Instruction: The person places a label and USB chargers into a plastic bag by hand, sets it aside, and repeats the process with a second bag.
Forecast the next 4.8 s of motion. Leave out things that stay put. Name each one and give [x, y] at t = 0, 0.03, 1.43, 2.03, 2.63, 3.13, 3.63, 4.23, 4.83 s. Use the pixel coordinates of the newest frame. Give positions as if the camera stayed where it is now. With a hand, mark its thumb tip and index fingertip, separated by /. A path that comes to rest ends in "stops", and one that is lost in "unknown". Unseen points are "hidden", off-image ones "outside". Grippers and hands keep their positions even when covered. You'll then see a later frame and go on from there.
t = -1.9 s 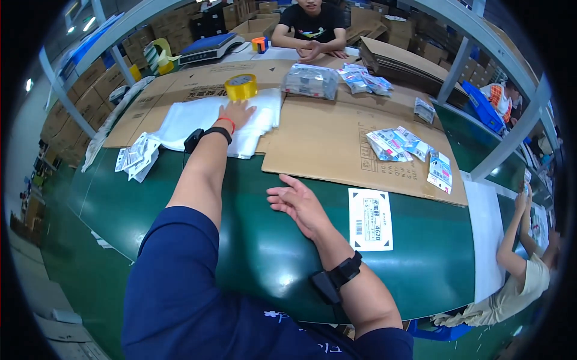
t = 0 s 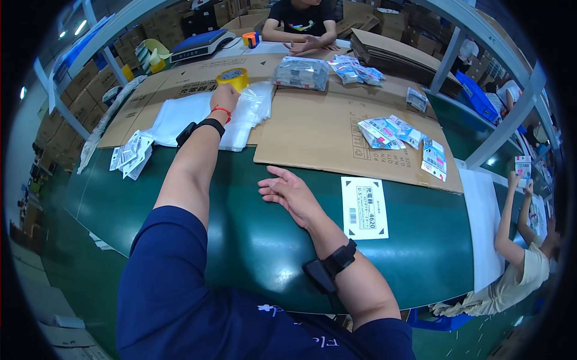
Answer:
clear plastic bag: hidden hidden [224, 199] [224, 198] [232, 200] [246, 203] [238, 198] [229, 191] [254, 198]
left hand: [238, 90]/[235, 95] [238, 90]/[235, 94] [259, 198]/[261, 188] [215, 192]/[207, 171] [207, 183]/[204, 163] [231, 89]/[227, 78] [235, 88]/[235, 79] [270, 199]/[279, 171] [272, 201]/[281, 173]

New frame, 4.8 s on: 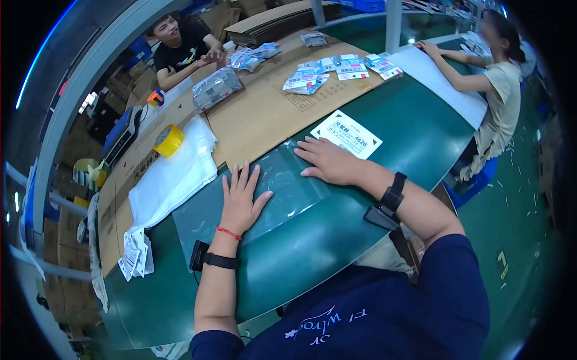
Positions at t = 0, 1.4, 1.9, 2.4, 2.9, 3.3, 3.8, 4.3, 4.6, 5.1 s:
clear plastic bag: [252, 198] [237, 206] stops
blue and white USB charger pack: [304, 80] [304, 80] [304, 80] [285, 85] [263, 135] [260, 163] [259, 142] [262, 132] [265, 152] [265, 124]
blue and white USB charger pack: [309, 88] [309, 88] [309, 88] [293, 90] [255, 100] [231, 152] [232, 160] [276, 183] [268, 189] [227, 147]
left hand: [268, 195]/[256, 169] [276, 203]/[268, 174] unknown
right hand: [303, 175]/[295, 150] [308, 82]/[303, 66] [336, 91]/[336, 79] [297, 99]/[288, 85] [272, 114]/[263, 110] [272, 146]/[258, 135] [281, 143]/[275, 134] [287, 132]/[275, 125] [291, 152]/[277, 148] [279, 129]/[271, 133]

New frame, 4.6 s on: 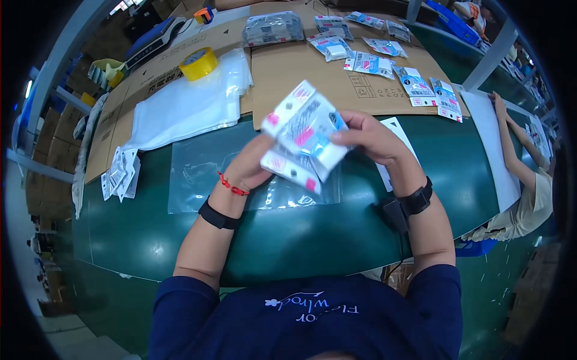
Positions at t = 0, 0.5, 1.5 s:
blue and white USB charger pack: [307, 126] [311, 96] [311, 103]
blue and white USB charger pack: [291, 166] [267, 98] [292, 127]
left hand: [294, 138]/[306, 126] [260, 112]/[281, 105] [294, 137]/[296, 120]
right hand: [335, 140]/[320, 125] [334, 108]/[321, 105] [322, 124]/[328, 108]

